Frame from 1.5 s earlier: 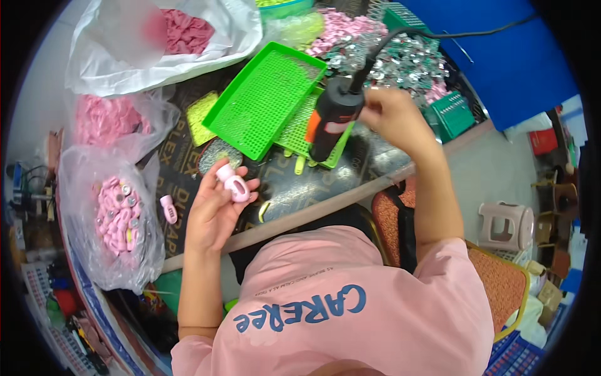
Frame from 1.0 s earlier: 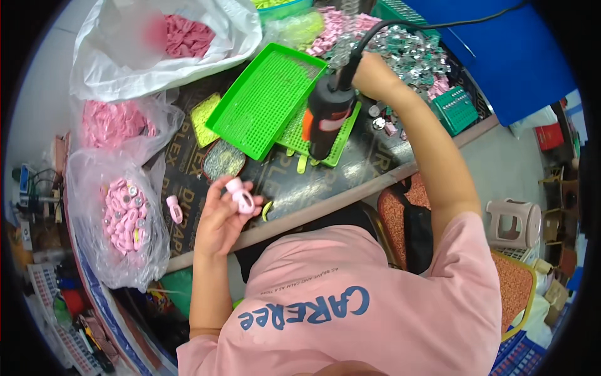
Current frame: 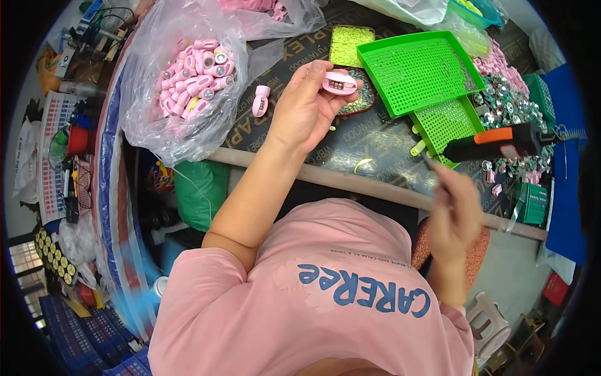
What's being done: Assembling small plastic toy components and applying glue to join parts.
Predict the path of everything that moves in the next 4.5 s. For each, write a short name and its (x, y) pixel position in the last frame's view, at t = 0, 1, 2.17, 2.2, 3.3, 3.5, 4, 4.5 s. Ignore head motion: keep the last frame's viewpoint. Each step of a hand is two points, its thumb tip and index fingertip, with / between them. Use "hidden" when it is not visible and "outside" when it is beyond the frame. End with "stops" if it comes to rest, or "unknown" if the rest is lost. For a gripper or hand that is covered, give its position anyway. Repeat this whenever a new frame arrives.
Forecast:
pink toy body half with circuit board: (339, 86) (314, 101) (283, 96) (285, 96) (280, 95) (281, 92) (275, 90) (287, 103)
pink toy cover shell with oval window: (340, 78) (318, 92) (284, 93) (286, 93) (278, 92) (279, 89) (272, 87) (286, 102)
small blue-handled screwdriver: (433, 166) (356, 127) (318, 125) (318, 125) (309, 121) (307, 118) (298, 121) (351, 143)
left hand: (312, 62)/(334, 65) (286, 69)/(311, 65) (246, 66)/(276, 71) (248, 66)/(277, 71) (259, 66)/(278, 74) (254, 68)/(274, 71) (249, 65)/(269, 70) (282, 70)/(297, 85)
right hand: (451, 193)/(452, 173) (377, 156)/(366, 126) (344, 149)/(325, 120) (342, 150)/(324, 121) (325, 150)/(315, 122) (320, 146)/(312, 117) (315, 143)/(306, 122) (371, 149)/(360, 138)

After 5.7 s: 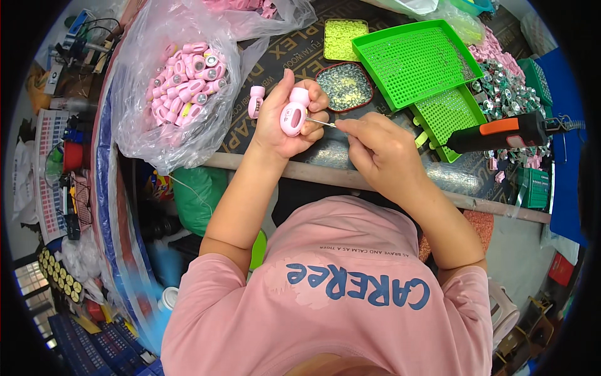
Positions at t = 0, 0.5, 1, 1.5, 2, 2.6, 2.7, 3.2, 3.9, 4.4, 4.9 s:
pink toy body half with circuit board: (295, 115) (294, 111) (292, 106) (295, 101) (291, 100) (299, 103) (296, 101) (314, 122) (318, 131) (337, 136) (335, 135)
pink toy cover shell with oval window: (294, 113) (294, 109) (291, 104) (294, 98) (290, 97) (298, 102) (295, 99) (313, 121) (343, 118) (352, 85) (266, 133)
small blue-handled screwdriver: (333, 125) (333, 125) (327, 119) (319, 111) (313, 111) (320, 109) (327, 115) (381, 129) hidden hidden hidden
left hand: (286, 70)/(310, 96) (278, 71)/(305, 91) (270, 70)/(299, 85) (273, 69)/(297, 80) (264, 71)/(290, 79) (275, 71)/(301, 82) (275, 71)/(300, 82) (308, 82)/(335, 105) (318, 88)/(342, 120) (336, 140)/(343, 125) (257, 138)/(252, 125)
right hand: (354, 142)/(345, 127) (349, 146)/(342, 125) (343, 143)/(335, 119) (335, 139)/(326, 110) (325, 138)/(318, 111) (334, 127)/(330, 111) (345, 133)/(339, 117) (390, 150)/(384, 131) (355, 132)/(345, 109) (368, 96)/(349, 91) (286, 155)/(278, 127)

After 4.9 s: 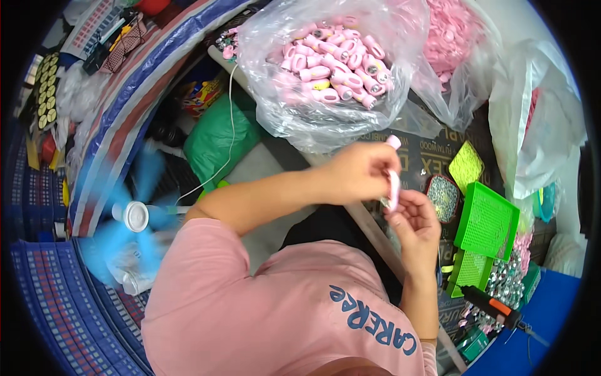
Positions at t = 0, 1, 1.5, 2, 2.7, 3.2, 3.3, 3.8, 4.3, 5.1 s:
left hand: (387, 190)/(394, 178) (459, 108)/(461, 105) (516, 131)/(514, 124) (514, 128)/(508, 123) (411, 239)/(433, 222) (404, 221)/(422, 217) (405, 221)/(422, 217) (413, 234)/(423, 224) (414, 239)/(429, 228) (415, 239)/(419, 232)

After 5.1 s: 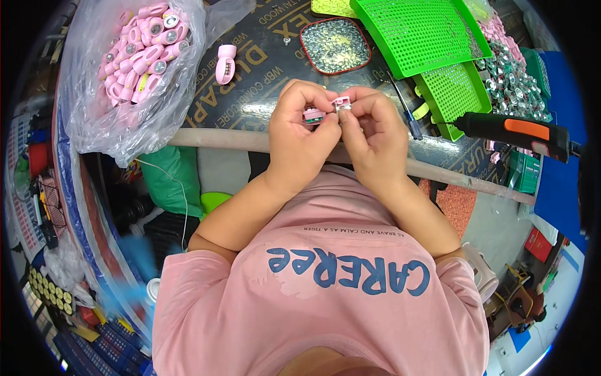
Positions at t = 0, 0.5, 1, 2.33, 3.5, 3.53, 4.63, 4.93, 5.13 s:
pink toy body half with circuit board: (326, 110) (327, 103) (326, 102) (334, 95) (344, 96) (344, 96) (351, 96) (349, 96) (351, 100)
pink toy cover shell with oval window: hidden hidden hidden (385, 107) (344, 82) (345, 82) (354, 83) (351, 83) (348, 83)
left hand: (333, 117)/(327, 108) (329, 108)/(327, 90) (334, 111)/(329, 92) (327, 98)/(339, 79) (338, 99)/(343, 58) (339, 99)/(343, 58) (325, 83)/(345, 62) (322, 79)/(343, 62) (337, 87)/(347, 62)
right hand: (341, 112)/(352, 111) (345, 107)/(346, 105) (343, 111)/(346, 107) (393, 123)/(399, 99) (357, 110)/(356, 72) (357, 110)/(356, 73) (355, 107)/(357, 70) (354, 108)/(354, 70) (353, 106)/(352, 69)

